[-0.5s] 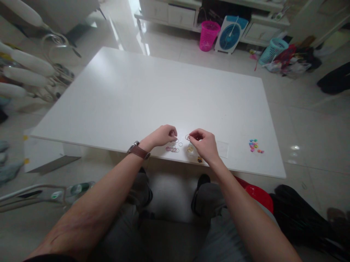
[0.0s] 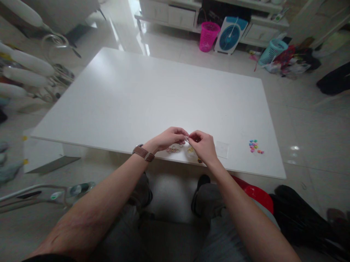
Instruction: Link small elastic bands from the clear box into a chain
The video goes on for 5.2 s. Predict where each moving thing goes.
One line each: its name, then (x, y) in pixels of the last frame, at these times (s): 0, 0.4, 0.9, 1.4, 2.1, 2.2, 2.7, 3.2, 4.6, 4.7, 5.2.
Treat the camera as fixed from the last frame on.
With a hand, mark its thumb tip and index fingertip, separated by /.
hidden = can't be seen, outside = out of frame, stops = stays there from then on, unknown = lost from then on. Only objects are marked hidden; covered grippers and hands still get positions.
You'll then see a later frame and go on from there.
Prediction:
left hand: (186, 139)/(189, 138) (191, 138)/(192, 139) (193, 138)/(192, 139) (191, 139)/(190, 135) (192, 137)/(190, 135) (192, 137)/(190, 136) (191, 141)/(191, 140) (190, 141)/(189, 139) (172, 135)/(175, 134) (172, 137)/(176, 136) (170, 150)/(173, 150)
right hand: (188, 138)/(187, 140) (190, 138)/(189, 139) (189, 138)/(188, 139) (186, 135)/(189, 135) (187, 135)/(191, 135) (187, 135)/(190, 135) (185, 138)/(188, 137) (197, 146)/(195, 145) (201, 148)/(199, 144) stops

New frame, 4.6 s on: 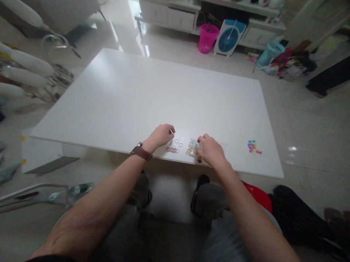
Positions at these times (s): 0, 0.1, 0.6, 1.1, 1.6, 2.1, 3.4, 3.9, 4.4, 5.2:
small thin elastic band: hidden hidden hidden hidden hidden hidden (181, 143) (196, 150) hidden hidden
left hand: (172, 135)/(175, 134) (172, 137)/(175, 136) (170, 150)/(173, 150) (167, 148)/(171, 149) (168, 142)/(171, 144) (168, 141)/(171, 143) (179, 142)/(181, 141) (172, 139)/(175, 140) (171, 140)/(175, 140) (169, 144)/(168, 148)
right hand: (201, 147)/(198, 144) (201, 148)/(198, 144) (202, 148)/(197, 145) (199, 149)/(197, 145) (183, 150)/(182, 150) (176, 150)/(176, 148) (183, 142)/(182, 144) (199, 151)/(199, 152) (193, 148)/(190, 148) (192, 146)/(191, 147)

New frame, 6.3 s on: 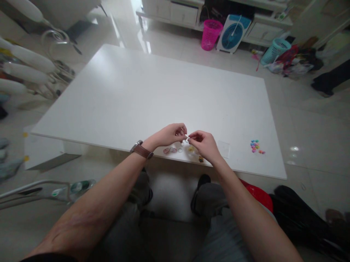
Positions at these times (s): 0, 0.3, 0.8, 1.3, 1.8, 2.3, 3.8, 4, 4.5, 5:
small dark elastic bands: (187, 138) (190, 139) (190, 139) (191, 138) (196, 136) (196, 137) (201, 141) (199, 144) hidden hidden
left hand: (185, 138)/(185, 136) (166, 148)/(171, 148) (171, 148)/(173, 150) (178, 148)/(178, 149) (181, 141)/(180, 143) (182, 143)/(181, 145) (183, 132)/(185, 131) (181, 131)/(184, 130) (168, 143)/(171, 143) (165, 151)/(166, 149)
right hand: (188, 140)/(188, 139) (191, 138)/(190, 137) (192, 138)/(191, 139) (194, 137)/(192, 138) (199, 135)/(197, 135) (198, 136)/(196, 136) (204, 143)/(200, 143) (203, 144)/(198, 144) (204, 142)/(199, 142) (202, 141)/(198, 141)

